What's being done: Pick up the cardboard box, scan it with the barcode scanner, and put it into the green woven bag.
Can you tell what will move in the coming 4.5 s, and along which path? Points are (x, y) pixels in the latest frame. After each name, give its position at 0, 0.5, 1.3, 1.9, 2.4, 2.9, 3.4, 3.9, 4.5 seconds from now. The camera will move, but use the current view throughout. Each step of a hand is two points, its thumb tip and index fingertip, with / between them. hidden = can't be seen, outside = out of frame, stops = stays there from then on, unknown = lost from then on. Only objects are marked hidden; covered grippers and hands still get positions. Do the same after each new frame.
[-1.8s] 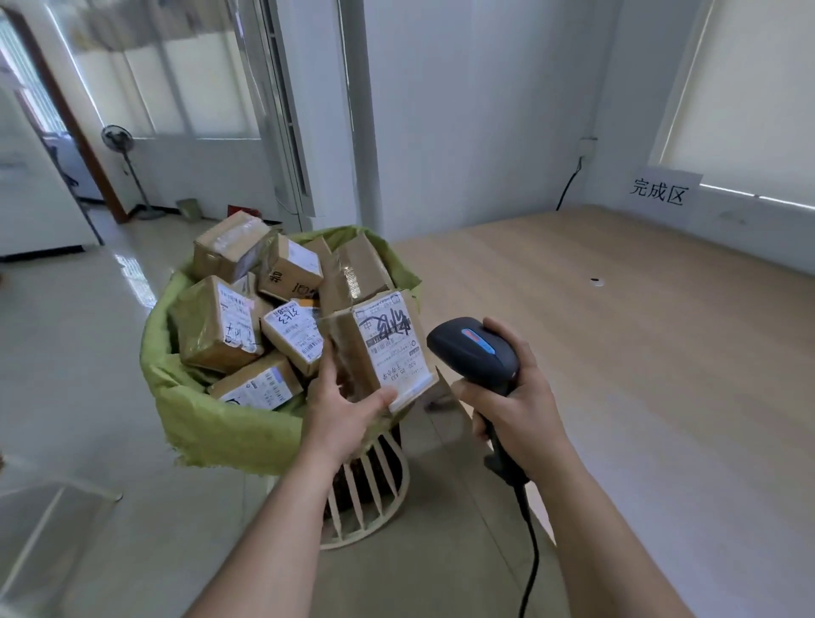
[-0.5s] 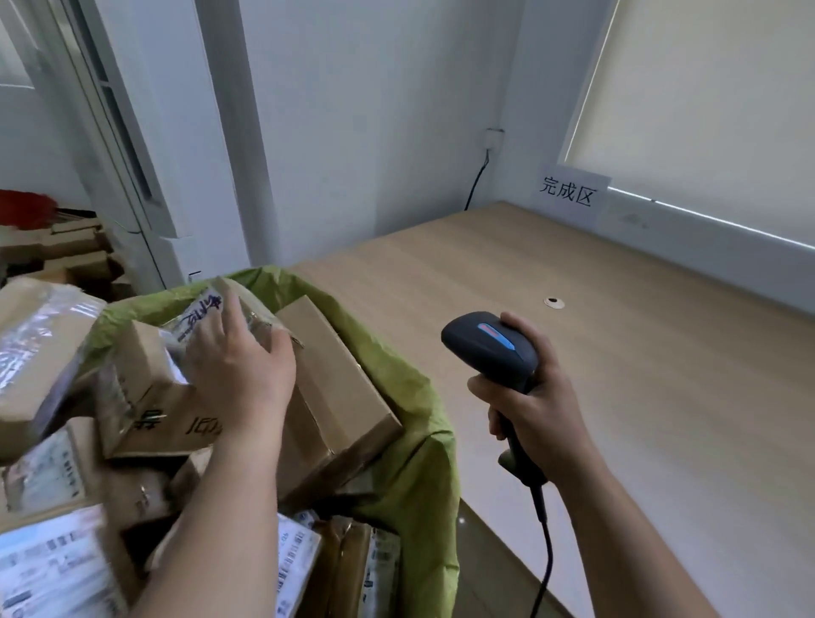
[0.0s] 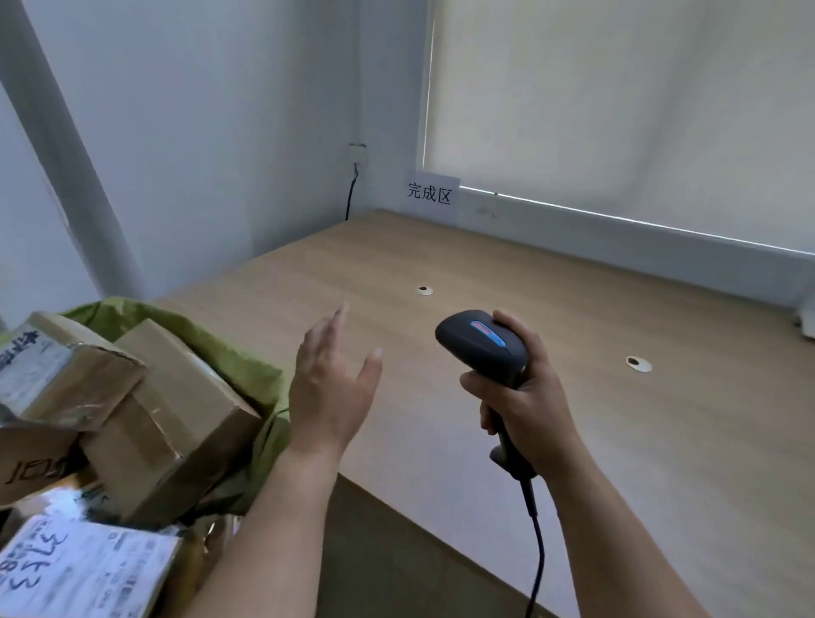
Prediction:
black barcode scanner: (490, 361) outside outside outside outside outside outside outside outside
left hand: (374, 346)/(341, 297) (726, 441)/(684, 368) outside outside outside outside outside outside outside
right hand: (467, 385)/(488, 317) outside outside outside outside outside outside outside outside

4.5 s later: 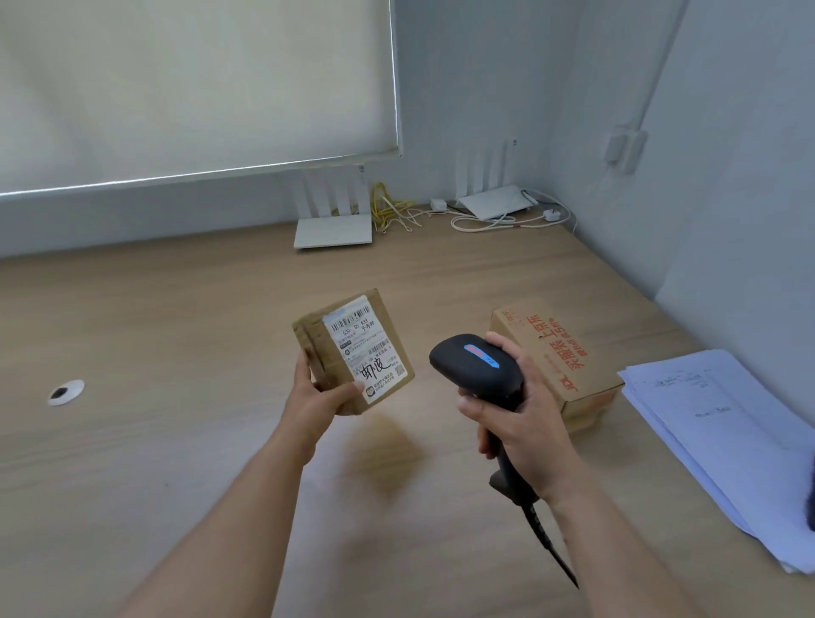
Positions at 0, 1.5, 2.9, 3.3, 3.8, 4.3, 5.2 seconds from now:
black barcode scanner: (484, 380) (387, 503) hidden hidden hidden hidden hidden
small cardboard box with white label: (354, 350) (213, 455) hidden hidden hidden hidden hidden
left hand: (364, 390)/(326, 344) (234, 505)/(146, 449) unknown
right hand: (458, 402)/(481, 336) (356, 542)/(371, 448) unknown

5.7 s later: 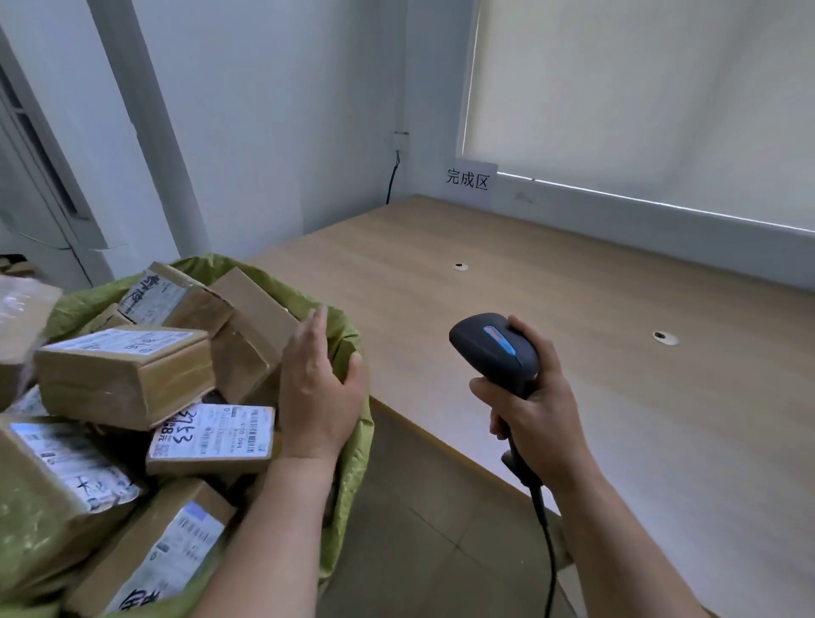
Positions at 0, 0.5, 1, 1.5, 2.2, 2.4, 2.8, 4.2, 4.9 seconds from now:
black barcode scanner: (502, 366) outside outside hidden hidden hidden outside outside outside
left hand: (353, 352)/(320, 303) (694, 415)/(661, 345) outside outside outside outside outside outside outside
right hand: (475, 388)/(504, 323) outside outside unknown

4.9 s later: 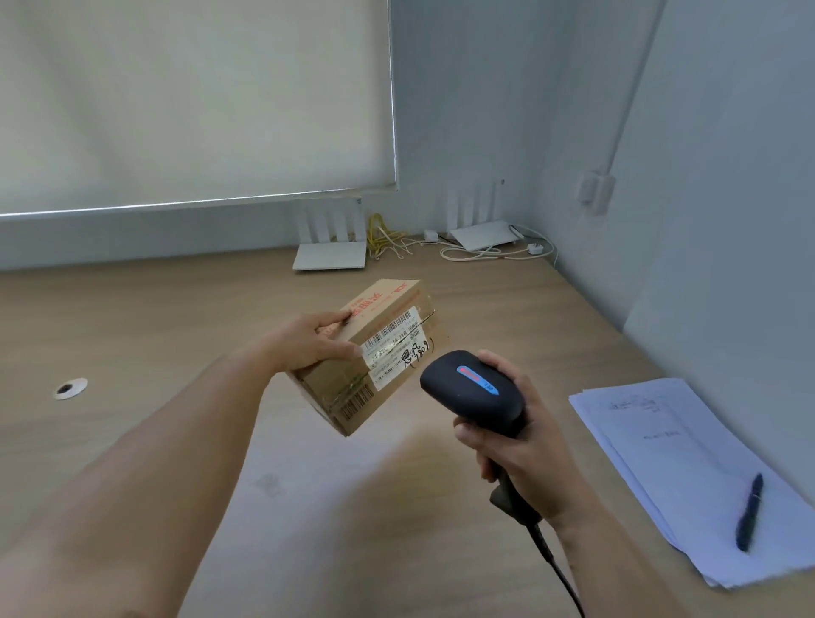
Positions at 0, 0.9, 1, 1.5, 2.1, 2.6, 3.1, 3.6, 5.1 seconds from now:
black barcode scanner: (481, 400) (524, 405) (526, 413) (540, 422) (557, 422) (525, 446) (480, 464) (488, 446) (315, 539)
long cardboard box with red print: (368, 356) (375, 360) (378, 357) (381, 354) (385, 362) (397, 453) (378, 476) (357, 401) (137, 565)
left hand: (363, 351)/(353, 309) (373, 353)/(363, 308) (377, 350)/(363, 307) (379, 345)/(363, 301) (385, 354)/(366, 307) (406, 472)/(377, 417) (382, 548)/(333, 466) (324, 422)/(298, 377) outside
right hand: (458, 435)/(473, 358) (504, 442)/(512, 360) (507, 448)/(513, 367) (524, 460)/(524, 377) (540, 459)/(543, 375) (507, 484)/(510, 399) (465, 504)/(463, 417) (463, 480)/(474, 400) (288, 589)/(292, 490)

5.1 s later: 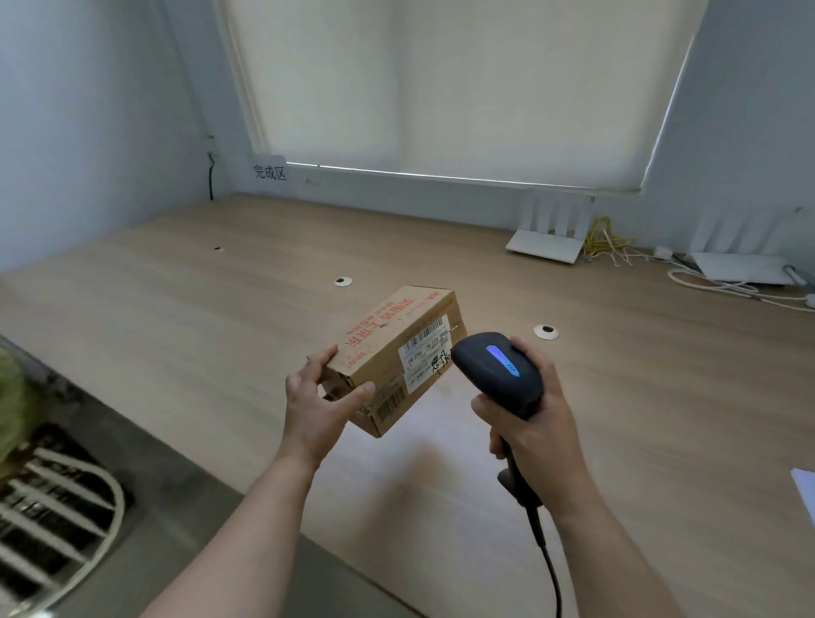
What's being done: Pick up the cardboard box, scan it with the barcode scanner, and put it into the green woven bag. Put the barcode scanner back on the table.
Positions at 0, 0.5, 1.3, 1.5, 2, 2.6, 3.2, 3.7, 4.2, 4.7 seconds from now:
black barcode scanner: (504, 382) (196, 362) outside outside outside outside outside (27, 259) (137, 267) (182, 299)
long cardboard box with red print: (393, 358) (118, 364) outside outside outside outside outside outside hidden hidden
left hand: (368, 385)/(336, 341) (119, 401)/(69, 363) outside outside outside outside outside outside (123, 295)/(123, 262) (166, 322)/(183, 296)
right hand: (475, 406)/(504, 342) (183, 390)/(184, 323) outside outside outside outside outside (7, 267)/(48, 231) (131, 269)/(173, 241) (175, 337)/(183, 313)

